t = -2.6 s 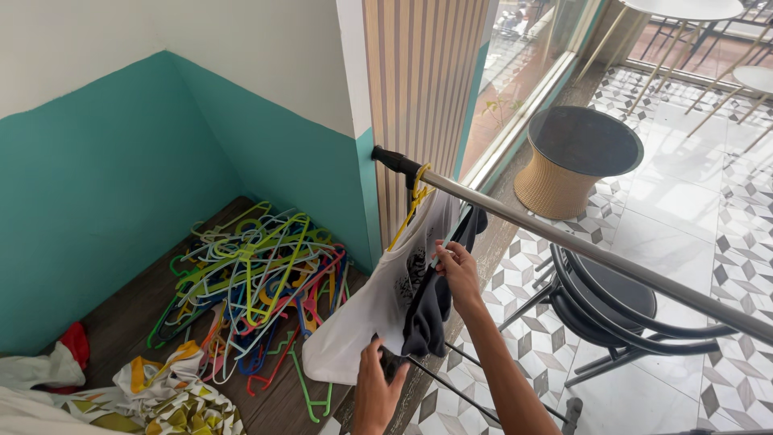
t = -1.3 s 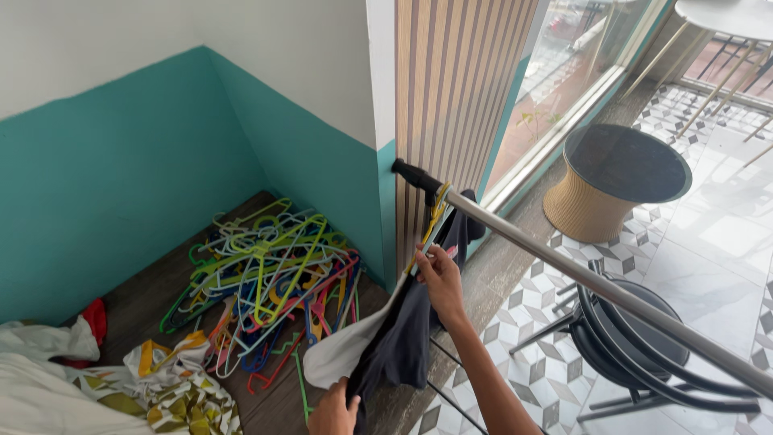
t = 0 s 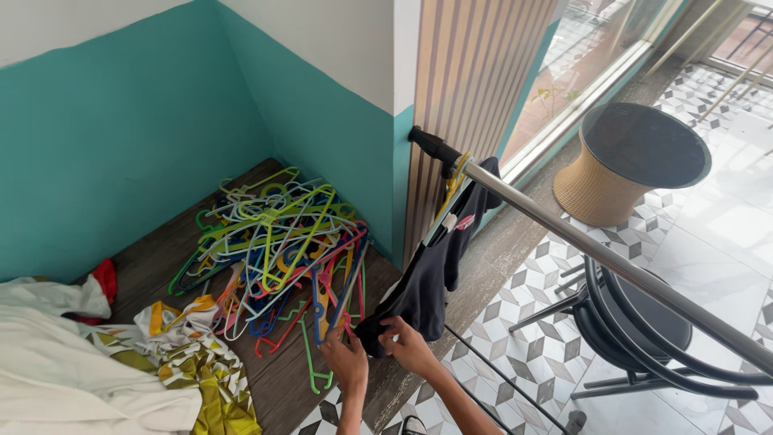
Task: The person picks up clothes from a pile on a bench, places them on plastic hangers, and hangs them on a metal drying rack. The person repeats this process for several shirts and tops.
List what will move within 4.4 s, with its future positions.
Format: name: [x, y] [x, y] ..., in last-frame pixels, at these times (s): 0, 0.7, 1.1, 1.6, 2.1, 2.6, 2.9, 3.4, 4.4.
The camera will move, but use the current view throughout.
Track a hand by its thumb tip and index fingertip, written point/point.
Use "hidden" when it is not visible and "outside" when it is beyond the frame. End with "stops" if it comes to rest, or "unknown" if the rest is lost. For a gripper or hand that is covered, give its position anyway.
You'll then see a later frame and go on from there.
dark T-shirt on a pale blue hanger: [425, 280] [400, 318] stops
lime-yellow plastic hanger: [287, 230] [287, 230] [287, 230] [287, 230] [287, 230] [283, 218] [271, 209] [141, 277] [71, 370]
white printed T-shirt: [73, 369] [73, 369] [73, 369] [73, 369] [73, 369] [73, 369] [73, 369] [73, 369] outside
left hand: [354, 334]/[341, 328] [332, 374]/[337, 369] [280, 409]/[285, 405] [267, 382]/[272, 375] [258, 314]/[264, 307] [261, 290]/[262, 281] [253, 285]/[255, 278] [174, 357]/[172, 350] outside
right hand: [381, 336]/[385, 323] [337, 368]/[336, 362] [288, 406]/[287, 400] [281, 366]/[278, 360] [298, 273]/[306, 267] [300, 270]/[301, 270] [288, 266]/[289, 264] [188, 325]/[193, 320] [75, 379]/[93, 384]

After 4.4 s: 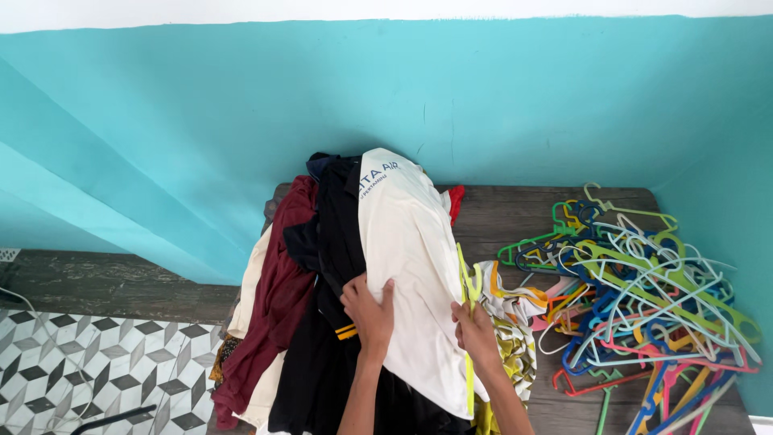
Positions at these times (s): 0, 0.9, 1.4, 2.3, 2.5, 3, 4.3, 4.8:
lime-yellow plastic hanger: [466, 302] [477, 285] [498, 305] [570, 300] [594, 301] [599, 306] [594, 291] [634, 298]
white printed T-shirt: [413, 278] [443, 310] [459, 331] [505, 364] [532, 372] [526, 382] [526, 373] [521, 378]
left hand: [389, 283]/[368, 275] [439, 307]/[429, 289] [460, 331]/[455, 331] [507, 381]/[503, 374] [520, 382]/[507, 365] [490, 305]/[493, 295] [504, 320]/[497, 308] [508, 308]/[504, 311]
right hand: [455, 307]/[460, 320] [462, 311]/[476, 319] [484, 328]/[499, 330] [559, 323]/[558, 326] [578, 321]/[582, 330] [569, 353]/[583, 329] [582, 315]/[597, 318] [692, 299]/[648, 325]

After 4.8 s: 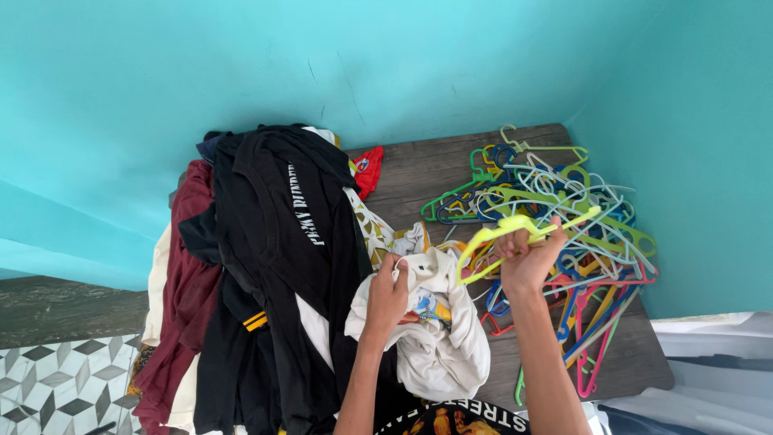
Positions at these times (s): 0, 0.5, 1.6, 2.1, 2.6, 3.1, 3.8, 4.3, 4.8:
lime-yellow plastic hanger: [519, 230] [490, 265] [472, 257] [439, 264] [432, 267] [394, 245] [433, 252] [424, 268] [499, 294]
white printed T-shirt: [430, 324] [435, 331] [437, 316] [438, 323] [434, 325] [429, 312] [414, 313] [418, 332] [427, 322]
left hand: [404, 261]/[404, 264] [432, 279]/[430, 281] [396, 246]/[386, 254] [388, 273]/[385, 269] [406, 279]/[392, 276] [359, 270]/[352, 269] [336, 287]/[338, 265] [348, 293]/[350, 283] [318, 271]/[295, 244]
right hand: [561, 222]/[528, 253] [503, 224]/[487, 255] [489, 243]/[485, 256] [462, 245]/[463, 269] [451, 258]/[449, 256] [490, 257]/[492, 254] [446, 253]/[443, 257] [444, 269]/[458, 284] [510, 311]/[492, 318]

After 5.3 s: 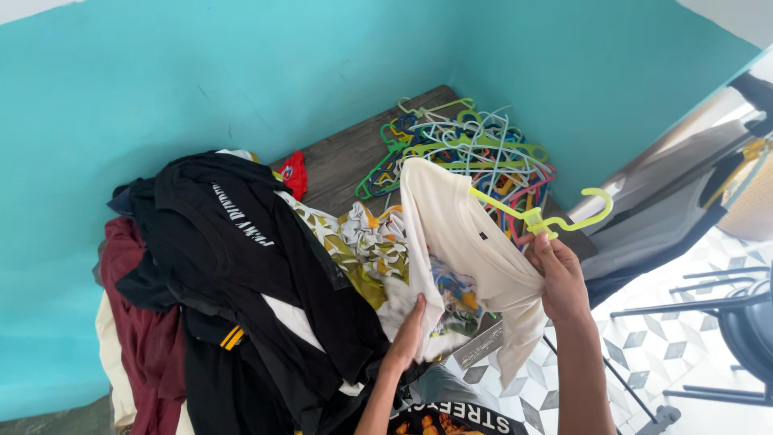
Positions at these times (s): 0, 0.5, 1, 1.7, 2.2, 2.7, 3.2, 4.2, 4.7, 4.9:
lime-yellow plastic hanger: [529, 220] [488, 248] [492, 263] [607, 328] [614, 379] [558, 340] [587, 361] [648, 367] [689, 348] [699, 344]
white printed T-shirt: [465, 272] [443, 321] [448, 329] [530, 382] [604, 415] [557, 402] outside [626, 427] [634, 415] [641, 409]
left hand: [421, 293]/[443, 304] [400, 345]/[400, 343] [427, 363]/[435, 379] [468, 406]/[448, 388] [570, 394]/[553, 385] [528, 391]/[516, 382] [541, 399]/[531, 387] [554, 398]/[542, 390] [514, 431]/[491, 403] [468, 433]/[455, 421]
right hand: [543, 234]/[520, 245] [502, 257]/[490, 262] [505, 272]/[493, 276] [629, 339]/[604, 344] [645, 392]/[624, 382] [643, 364]/[639, 349] [659, 362]/[661, 339] [662, 359]/[655, 360] [712, 337]/[703, 344] [720, 335]/[706, 337]

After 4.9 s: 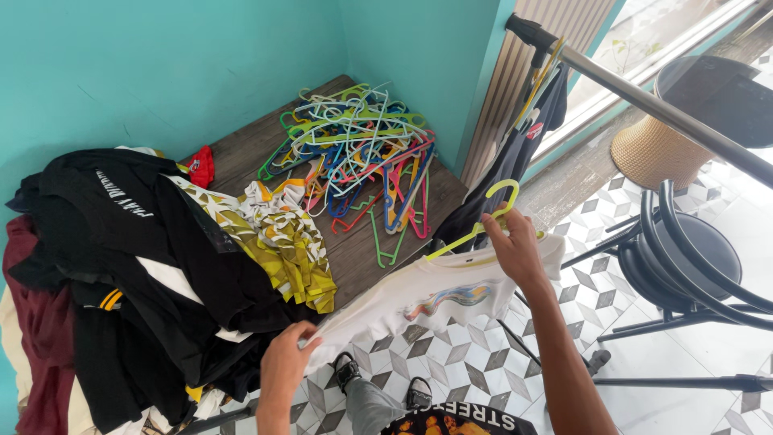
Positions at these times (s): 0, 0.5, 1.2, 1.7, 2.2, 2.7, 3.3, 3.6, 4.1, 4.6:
lime-yellow plastic hanger: [478, 230] [428, 260] [377, 272] [368, 274] [386, 287] [439, 258] [469, 257] [461, 258] [429, 273] [421, 264]
white printed T-shirt: [447, 292] [428, 301] [377, 316] [363, 310] [398, 289] [394, 314] [417, 310] [401, 315] [396, 322] [406, 303]
left hand: [320, 339]/[313, 333] [380, 306]/[375, 283] [314, 314]/[314, 307] [298, 317]/[301, 311] [349, 320]/[351, 313] [343, 343]/[345, 322] [304, 308]/[310, 302] [310, 294]/[314, 276] [371, 304]/[376, 296] [349, 303]/[356, 293]
right hand: [485, 218]/[487, 225] [432, 244]/[445, 253] [477, 277]/[477, 271] [468, 263]/[473, 253] [376, 297]/[369, 294] [435, 257]/[427, 265] [465, 255]/[454, 261] [455, 258]/[445, 263] [430, 269]/[421, 272] [503, 278]/[512, 267]

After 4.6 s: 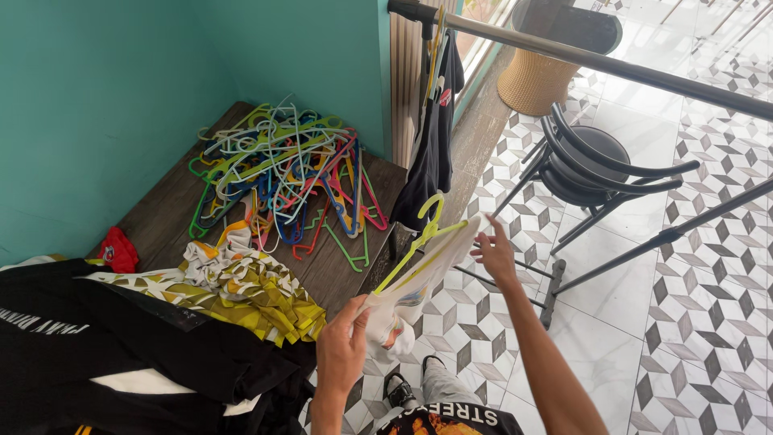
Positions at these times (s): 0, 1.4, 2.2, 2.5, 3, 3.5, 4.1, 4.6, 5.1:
lime-yellow plastic hanger: [420, 243] [393, 221] [438, 198] [463, 190] [471, 158] [477, 120] [480, 69] [454, 61] [445, 73]
white printed T-shirt: [411, 290] [395, 287] [412, 271] [426, 271] [448, 228] [471, 186] [482, 131] [478, 126] [452, 130]
left hand: [368, 307]/[368, 296] [357, 293]/[358, 284] [372, 336]/[372, 319] [382, 356]/[377, 350] [408, 258]/[402, 242] [469, 175]/[463, 159] [483, 114]/[477, 99] [469, 125]/[458, 113] [439, 131]/[428, 132]
right hand: [480, 235]/[483, 223] [420, 228]/[408, 233] [432, 201]/[426, 208] [454, 196]/[445, 204] [467, 158]/[452, 161] [473, 126]/[458, 131] [478, 68]/[462, 77] [455, 75]/[444, 85] [471, 88]/[467, 91]

